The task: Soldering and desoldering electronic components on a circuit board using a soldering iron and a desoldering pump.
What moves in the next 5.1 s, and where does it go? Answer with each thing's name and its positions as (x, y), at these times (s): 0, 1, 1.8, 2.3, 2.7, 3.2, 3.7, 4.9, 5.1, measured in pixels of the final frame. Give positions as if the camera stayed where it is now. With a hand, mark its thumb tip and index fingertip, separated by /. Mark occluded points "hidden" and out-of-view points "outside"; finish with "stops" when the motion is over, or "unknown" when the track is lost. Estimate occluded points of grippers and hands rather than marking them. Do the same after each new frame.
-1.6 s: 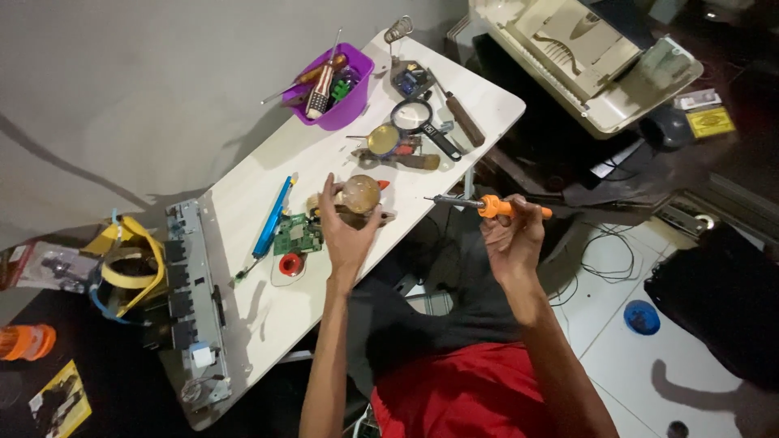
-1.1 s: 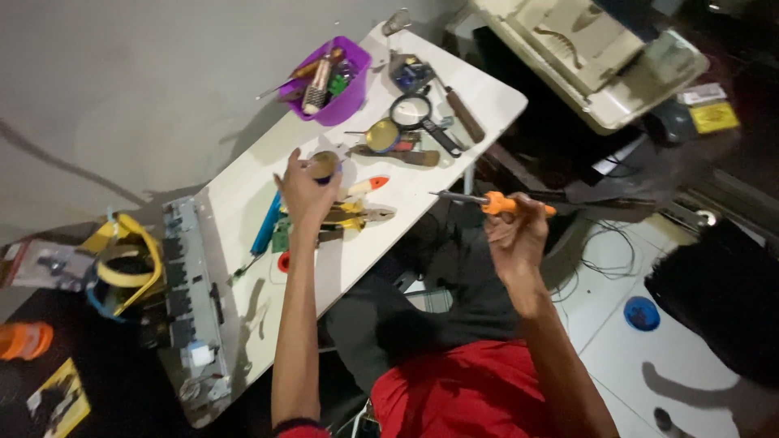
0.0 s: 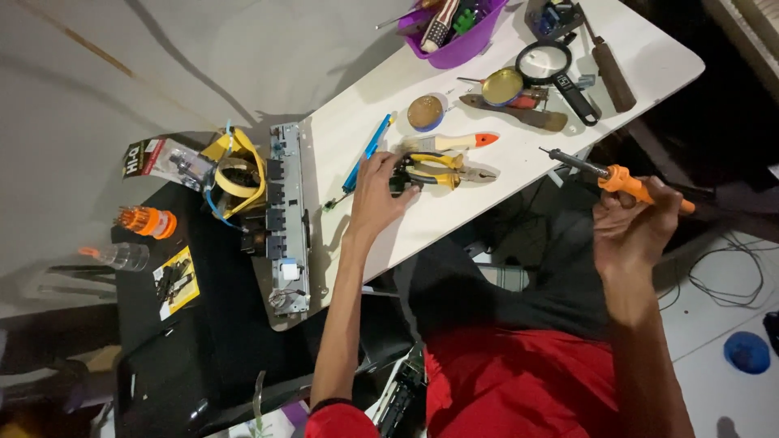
orange soldering iron: (618, 180) (616, 184) (611, 180) (581, 184) (536, 198) (509, 212) (500, 214) (517, 200) (521, 199)
green circuit board: (399, 180) (399, 168) (371, 144) (429, 195) (431, 201) stops
blue desoldering pump: (368, 152) (378, 127) (363, 141) (354, 149) stops
left hand: (417, 187)/(403, 155) (410, 192)/(403, 138) (349, 143)/(364, 113) (389, 175)/(431, 164) (392, 177)/(442, 173) (385, 179)/(430, 178) (387, 181)/(430, 185) (388, 173)/(442, 173) (387, 175)/(433, 175)
right hand: (652, 180)/(641, 187) (659, 185)/(649, 186) (651, 183)/(640, 182) (612, 198)/(599, 184) (535, 216)/(549, 196) (516, 211)/(526, 195) (496, 214)/(512, 202) (521, 216)/(533, 197) (526, 216)/(537, 199)

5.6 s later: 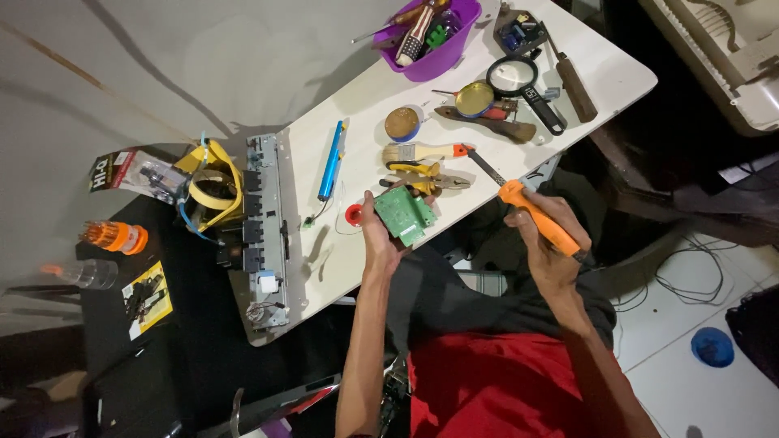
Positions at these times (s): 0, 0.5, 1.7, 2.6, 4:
orange soldering iron: (514, 193) (527, 189) (538, 186) stops
green circuit board: (404, 214) (422, 192) (436, 190) (430, 180) (440, 188)
yellow-handled pliers: (428, 178) (428, 178) (428, 178) (422, 143) (421, 153)
left hand: (366, 191)/(399, 192) (385, 170)/(414, 170) (440, 224)/(417, 156) (434, 218)/(410, 148) (447, 221)/(418, 166)
right hand: (520, 207)/(527, 191) (531, 206)/(537, 188) (543, 202)/(548, 185) stops

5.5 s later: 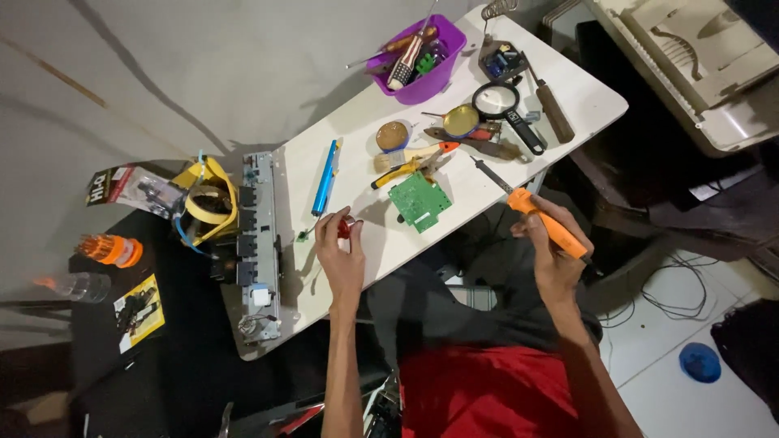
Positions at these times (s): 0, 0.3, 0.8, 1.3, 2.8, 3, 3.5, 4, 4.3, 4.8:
orange soldering iron: (522, 201) (511, 185) (483, 193) (517, 183) (488, 170) (481, 176) (487, 171) (482, 135) (477, 148) (472, 131)
red solder wire spool: (344, 227) (385, 241) (438, 256) (482, 271) (427, 247) (412, 239) (383, 229) (349, 190) (359, 194) (346, 194)
left hand: (361, 224)/(349, 209) (371, 241)/(374, 219) (420, 253)/(432, 232) (473, 266)/(480, 245) (419, 247)/(434, 227) (425, 225)/(432, 211) (411, 216)/(410, 217) (372, 176)/(370, 182) (380, 179)/(376, 188) (369, 179)/(363, 192)
right hand: (529, 216)/(532, 198) (495, 211)/(500, 197) (456, 233)/(478, 206) (485, 221)/(510, 196) (444, 221)/(481, 187) (440, 227)/(473, 191) (447, 216)/(477, 185) (505, 138)/(495, 122) (509, 124)/(489, 131) (482, 121)/(481, 121)

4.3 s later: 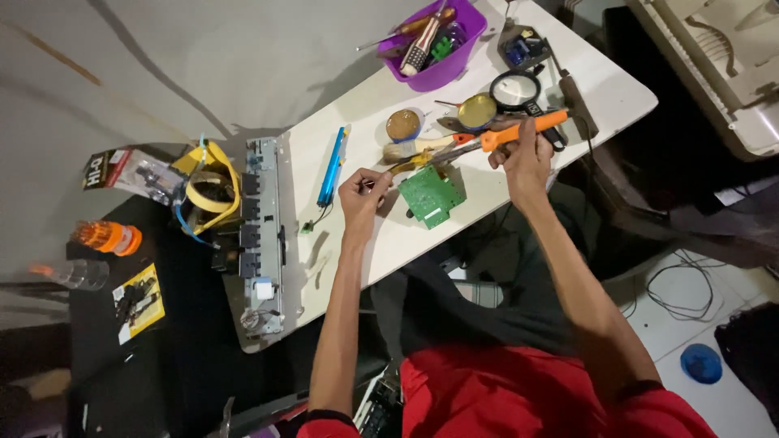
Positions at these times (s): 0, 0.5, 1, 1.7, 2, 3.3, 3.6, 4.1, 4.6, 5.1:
orange soldering iron: (492, 141) (487, 122) (496, 116) (498, 132) (495, 133) stops
left hand: (389, 170)/(385, 180) (378, 171)/(371, 184) (386, 161)/(382, 163) (399, 166)/(395, 162) (402, 168)/(396, 162) stops
right hand: (528, 117)/(506, 123) (499, 112)/(497, 111) (515, 101)/(503, 112) (512, 109)/(510, 123) (509, 110)/(507, 125) stops

